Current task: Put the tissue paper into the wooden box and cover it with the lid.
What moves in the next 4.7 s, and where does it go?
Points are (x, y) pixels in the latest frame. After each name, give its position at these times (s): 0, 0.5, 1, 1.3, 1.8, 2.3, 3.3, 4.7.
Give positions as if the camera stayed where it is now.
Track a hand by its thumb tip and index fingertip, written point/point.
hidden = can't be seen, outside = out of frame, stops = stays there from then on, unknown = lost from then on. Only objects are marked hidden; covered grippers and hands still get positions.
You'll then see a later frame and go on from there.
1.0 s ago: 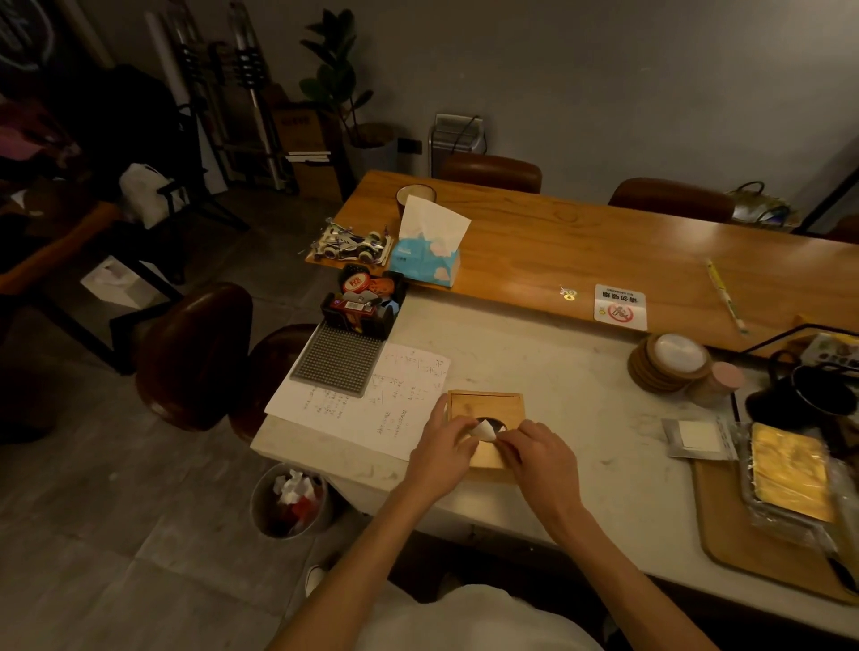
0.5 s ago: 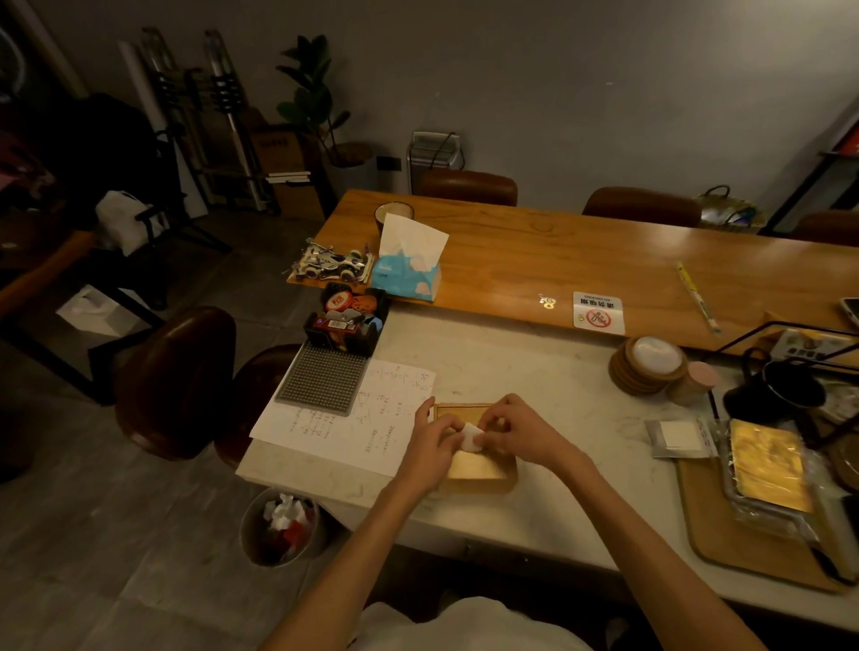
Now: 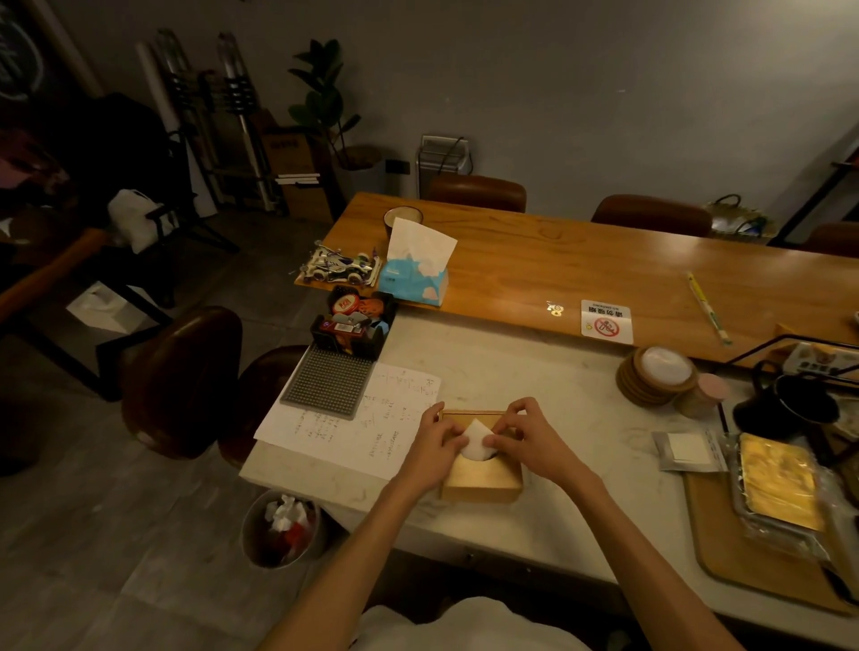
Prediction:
square wooden tissue box: (481, 455) (481, 455) (481, 455) (481, 455) (481, 455) (481, 455) (479, 451) (470, 332)
white tissue paper: (478, 440) (478, 439) (479, 440) (479, 439) (479, 439) (480, 440) (479, 442) (472, 330)
left hand: (466, 436)/(467, 438) (466, 438)/(467, 438) (464, 438)/(465, 441) (463, 441)/(463, 441) (462, 441)/(461, 441) (468, 442)/(466, 436) (442, 429)/(459, 424) (440, 314)/(461, 316)
right hand: (485, 441)/(492, 440) (491, 440)/(493, 440) (495, 442)/(494, 444) (494, 441)/(494, 443) (494, 443)/(494, 444) (499, 442)/(497, 440) (529, 431)/(498, 423) (508, 327)/(484, 325)

